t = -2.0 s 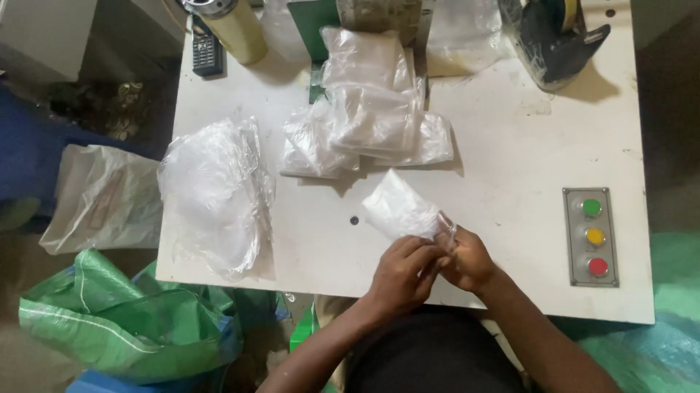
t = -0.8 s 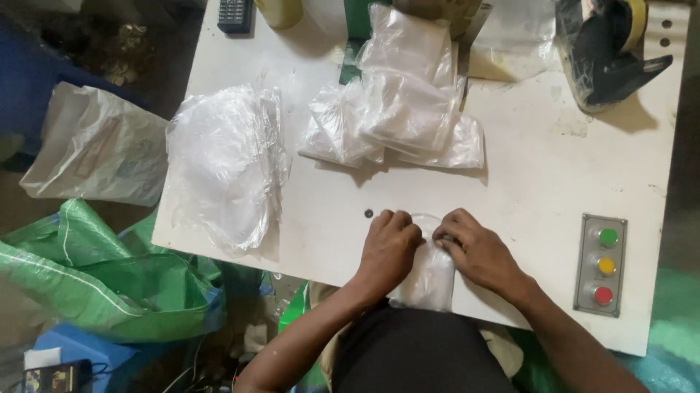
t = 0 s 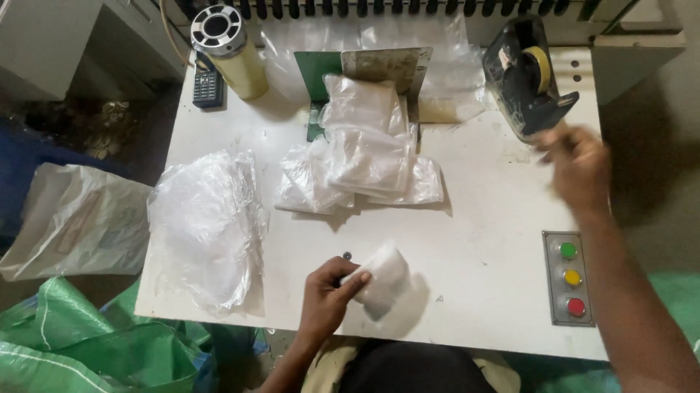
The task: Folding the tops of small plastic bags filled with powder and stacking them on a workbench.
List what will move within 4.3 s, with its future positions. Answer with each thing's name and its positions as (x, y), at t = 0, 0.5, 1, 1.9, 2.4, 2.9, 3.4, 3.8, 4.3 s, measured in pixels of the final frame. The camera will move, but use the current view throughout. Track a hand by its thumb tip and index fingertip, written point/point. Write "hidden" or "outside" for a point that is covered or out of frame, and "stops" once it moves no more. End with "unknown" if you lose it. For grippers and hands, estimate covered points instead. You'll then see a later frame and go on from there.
small packet of folded plastic bags: (380, 277) (361, 257) (404, 247) (365, 154) (369, 159) stops
stack of translucent plastic bags: hidden hidden hidden hidden hidden hidden (289, 45) (307, 33) (286, 33)
left hand: (370, 275)/(367, 279) (358, 265)/(354, 265) (416, 264)/(417, 265) (371, 264)/(371, 256) (373, 263)/(373, 256) (344, 252)/(344, 249) (243, 70)/(260, 107) (263, 2)/(289, 57) (304, 60)/(290, 55)
right hand: (542, 148)/(532, 148) (566, 111)/(573, 122) (424, 252)/(431, 263) (356, 184)/(364, 144) unknown

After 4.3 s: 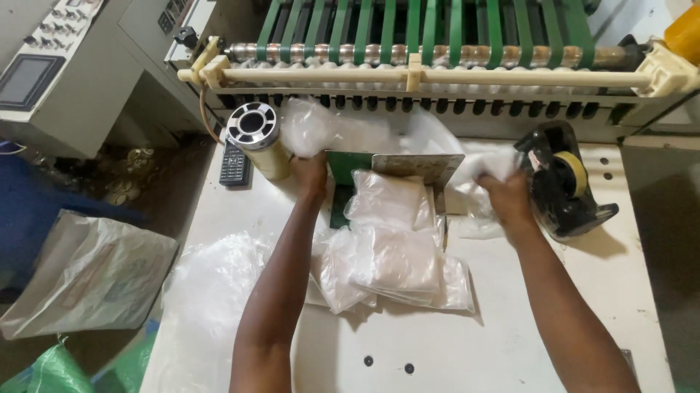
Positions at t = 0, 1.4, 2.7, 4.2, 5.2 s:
stack of translucent plastic bags: (317, 128) (452, 334) outside outside (464, 376)
stack of translucent plastic bags: (476, 169) (519, 290) stops
single clear plastic bag: hidden hidden hidden (448, 381) (446, 365)
left hand: (332, 150)/(318, 144) (425, 383)/(415, 360) outside/(402, 388) outside/(414, 377) (424, 389)/(432, 385)
right hand: (475, 183)/(486, 167) (439, 348)/(444, 328) outside/(428, 382) outside/(467, 391) (473, 391)/(471, 366)

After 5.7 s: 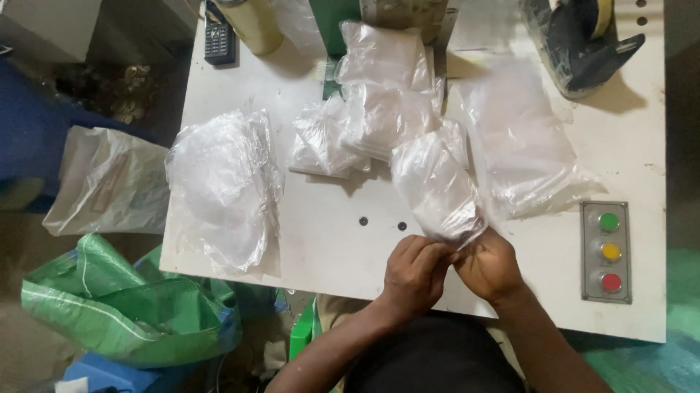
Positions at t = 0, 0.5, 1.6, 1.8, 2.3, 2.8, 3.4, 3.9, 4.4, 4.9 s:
stack of translucent plastic bags: (437, 191) (376, 222) (409, 225) (481, 259) (434, 270) (435, 287) (380, 231) (372, 223) (425, 218) (426, 251)
single clear plastic bag: (440, 194) (383, 224) (413, 227) (479, 259) (433, 270) (434, 287) (380, 231) (371, 223) (425, 218) (424, 251)
left hand: (454, 249)/(455, 250) (400, 235)/(412, 209) (433, 259)/(435, 254) (431, 246)/(438, 244) (429, 245)/(425, 236) (427, 262)/(417, 261) (376, 245)/(375, 240) (370, 232)/(367, 228) (443, 243)/(441, 242) (407, 252)/(407, 225)
right hand: (465, 217)/(452, 223) (431, 215)/(407, 215) (489, 213)/(482, 189) (456, 260)/(461, 243) (441, 245)/(438, 237) (439, 263)/(448, 262) (679, 18)/(653, 30) (621, 77)/(631, 91) (447, 235)/(453, 245) (432, 251)/(440, 238)

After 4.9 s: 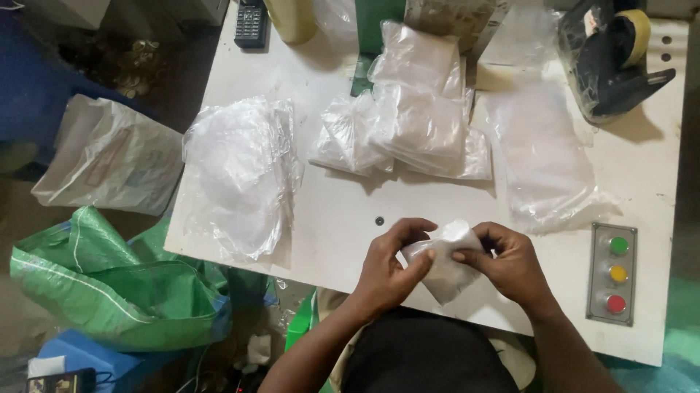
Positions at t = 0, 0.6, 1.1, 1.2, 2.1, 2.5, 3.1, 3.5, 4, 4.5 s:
stack of translucent plastic bags: (446, 257) (433, 119) (423, 97) stops
stack of translucent plastic bags: (544, 156) (544, 156) (535, 164) (532, 164) (456, 246) (430, 219) (421, 237) (458, 238) (470, 247) (486, 262)
single clear plastic bag: (446, 257) (433, 119) hidden hidden hidden hidden hidden hidden hidden hidden
single clear plastic bag: hidden hidden hidden hidden hidden hidden hidden hidden (257, 186) (496, 243)
left hand: (435, 255)/(436, 229) (402, 235)/(407, 258) (401, 238)/(399, 256) (404, 236)/(401, 255) (434, 245)/(437, 246) (404, 243)/(399, 236) (409, 243)/(401, 231) (325, 224)/(316, 212) (291, 215)/(292, 218) (410, 220)/(436, 229)
right hand: (452, 257)/(459, 246) (451, 141)/(457, 126) (534, 142)/(588, 112) (526, 150)/(574, 126) (472, 262)/(452, 252) (450, 269)/(471, 216) (422, 261)/(427, 231) (448, 249)/(454, 229) (474, 259)/(474, 234) (495, 287)/(492, 250)

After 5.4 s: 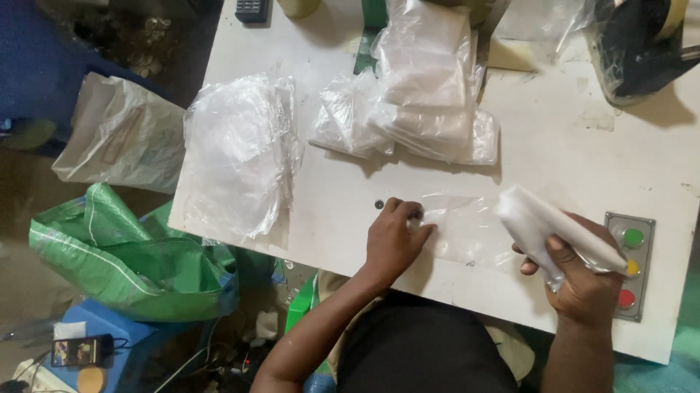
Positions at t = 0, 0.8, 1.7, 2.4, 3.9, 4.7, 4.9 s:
stack of translucent plastic bags: (552, 233) (462, 259) (525, 242) (462, 245) (455, 202) (414, 217) (420, 220)
single clear plastic bag: (465, 229) (472, 239) (462, 229) (454, 222) (457, 207) (425, 223) (431, 227)
left hand: (427, 222)/(418, 212) (415, 206)/(416, 205) (416, 214)/(415, 217) (412, 214)/(411, 233) (463, 256)/(472, 255) (449, 232)/(459, 205) (457, 242)/(461, 203)
right hand: (544, 244)/(553, 220) (458, 278)/(449, 250) (521, 250)/(524, 226) (467, 251)/(467, 236) (469, 233)/(467, 219) (470, 218)/(444, 211) (508, 221)/(480, 217)

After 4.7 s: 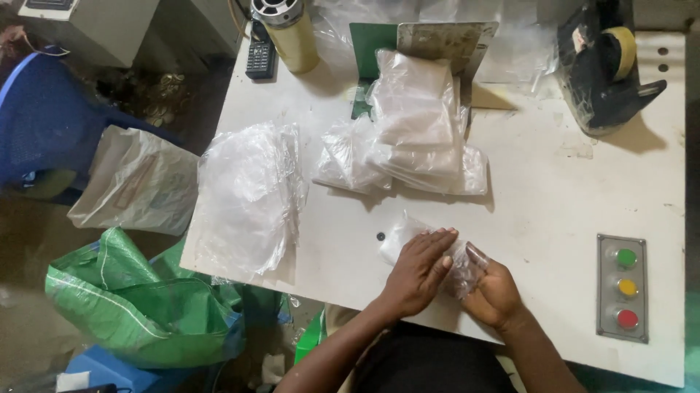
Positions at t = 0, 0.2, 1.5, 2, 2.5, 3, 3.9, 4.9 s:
stack of translucent plastic bags: (416, 246) (422, 250) (435, 245) (444, 282) (434, 292) (436, 305) (403, 242) (403, 242)
single clear plastic bag: (427, 251) (433, 255) (440, 247) (444, 279) (434, 289) (436, 305) (403, 242) (403, 242)
stack of translucent plastic bags: hidden hidden hidden hidden (351, 16) (351, 16) (351, 16) (326, 8)
stack of translucent plastic bags: hidden hidden hidden hidden (520, 54) (520, 54) (520, 54) (524, 72)
left hand: (449, 259)/(457, 233) (458, 268)/(459, 231) (459, 279)/(465, 279) (419, 241)/(424, 239) (432, 255)/(428, 255) (437, 275)/(426, 278) (306, 92)/(295, 112) (333, 27)/(318, 29)
right hand: (469, 245)/(444, 239) (505, 246)/(479, 243) (530, 248)/(526, 226) (463, 282)/(465, 260) (443, 258)/(442, 256) (445, 283)/(448, 279) (540, 109)/(563, 119) (548, 89)/(546, 76)

